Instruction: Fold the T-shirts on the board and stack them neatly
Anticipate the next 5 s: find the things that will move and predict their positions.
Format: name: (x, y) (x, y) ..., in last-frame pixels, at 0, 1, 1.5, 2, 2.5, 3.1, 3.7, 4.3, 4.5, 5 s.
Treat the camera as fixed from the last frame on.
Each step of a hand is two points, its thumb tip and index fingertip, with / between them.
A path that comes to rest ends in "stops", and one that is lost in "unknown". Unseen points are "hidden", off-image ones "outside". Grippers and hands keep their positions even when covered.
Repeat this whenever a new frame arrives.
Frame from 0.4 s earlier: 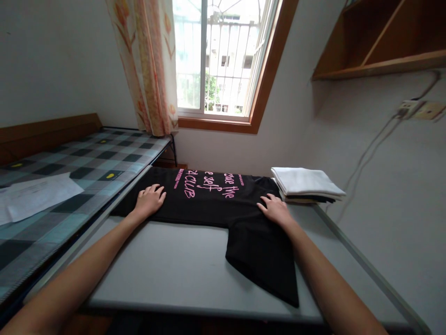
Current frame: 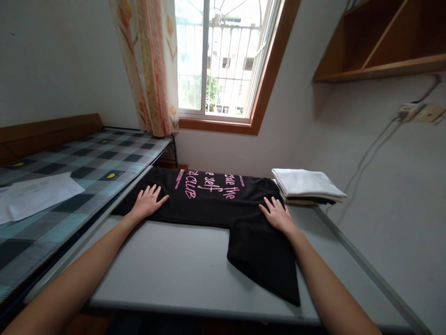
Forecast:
black T-shirt with pink lettering: (217, 204) (216, 205) (216, 193) (216, 195) (216, 207) (215, 192) stops
right hand: (261, 206)/(265, 198) (255, 207)/(260, 198) (252, 197)/(255, 189) (254, 202)/(257, 193) (254, 211)/(258, 200) (249, 192)/(253, 185) (260, 199)/(264, 194) (263, 202)/(267, 196) stops

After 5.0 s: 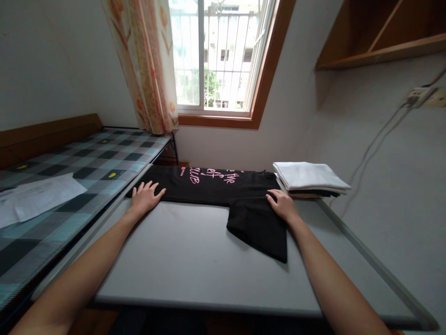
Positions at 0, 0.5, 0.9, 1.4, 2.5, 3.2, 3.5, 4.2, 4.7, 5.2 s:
left hand: (165, 190)/(158, 183) (171, 193)/(171, 189) (174, 200)/(176, 201) (176, 201)/(178, 201) (174, 200)/(173, 202) (173, 203)/(174, 204) (172, 203)/(174, 203) (170, 201)/(175, 201) (135, 196)/(142, 194) (127, 195)/(132, 195)
right hand: (267, 195)/(266, 192) (263, 197)/(262, 199) (261, 198)/(258, 200) (261, 198)/(259, 200) (265, 195)/(264, 199) (261, 198)/(261, 200) (231, 207)/(235, 206) (234, 208)/(233, 210) (229, 209)/(227, 206) (233, 201)/(231, 202)

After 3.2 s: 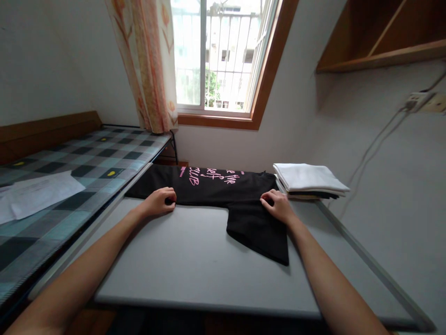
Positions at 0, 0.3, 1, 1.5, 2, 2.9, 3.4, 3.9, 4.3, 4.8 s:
left hand: (173, 203)/(173, 204) (172, 202)/(174, 203) (170, 200)/(175, 201) (134, 195)/(141, 193) (126, 194)/(132, 193) (123, 193)/(130, 191) (150, 204)/(155, 198) (154, 200)/(159, 200) (152, 202)/(156, 203) (158, 203)/(162, 202)
right hand: (261, 199)/(261, 200) (231, 208)/(235, 206) (234, 209)/(233, 211) (229, 209)/(227, 206) (233, 201)/(231, 202) (234, 203)/(232, 203) (228, 210)/(230, 211) (228, 204)/(225, 205) stops

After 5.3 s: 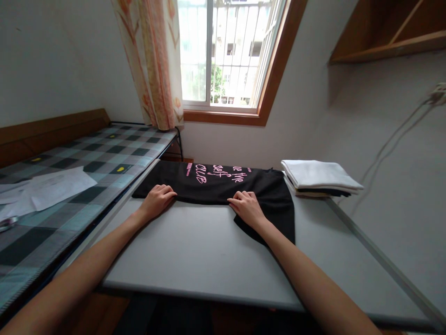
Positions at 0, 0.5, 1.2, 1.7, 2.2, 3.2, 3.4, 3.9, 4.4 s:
left hand: (174, 197)/(177, 198) (172, 197)/(171, 202) (156, 201)/(164, 199) (138, 194)/(146, 193) (136, 186)/(142, 185) (157, 195)/(160, 193) (170, 202)/(174, 198) (171, 198)/(173, 198) (170, 196)/(173, 197)

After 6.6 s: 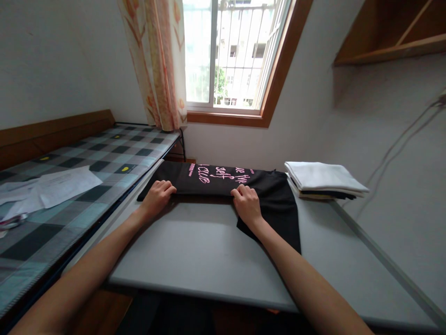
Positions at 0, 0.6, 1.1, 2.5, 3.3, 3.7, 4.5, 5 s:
left hand: (171, 193)/(175, 196) (173, 195)/(175, 198) (161, 198)/(167, 198) (141, 195)/(146, 195) (147, 187)/(154, 186) (145, 192)/(152, 193) (171, 199)/(175, 196) (169, 199)/(171, 200)
right hand: (235, 195)/(233, 198) (234, 196)/(230, 198) (232, 202)/(230, 204) (227, 205)/(230, 208) (226, 204)/(226, 201) (226, 204)/(227, 198) (226, 206)/(224, 201) (226, 208)/(222, 205)

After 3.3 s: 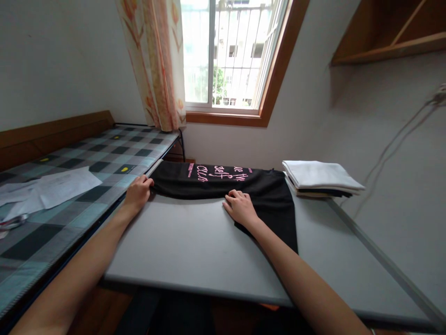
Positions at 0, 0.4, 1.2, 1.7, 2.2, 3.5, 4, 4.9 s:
left hand: (146, 186)/(153, 186) (144, 192)/(151, 192) (169, 198)/(174, 195) (167, 198)/(169, 199) (169, 199)/(167, 202) (182, 194)/(186, 188) (235, 204)/(243, 200) (233, 205)/(240, 201)
right hand: (224, 202)/(225, 199) (224, 203)/(225, 197) (224, 205)/(222, 200) (224, 206)/(220, 204) (222, 207)/(219, 205) (247, 200)/(244, 198) stops

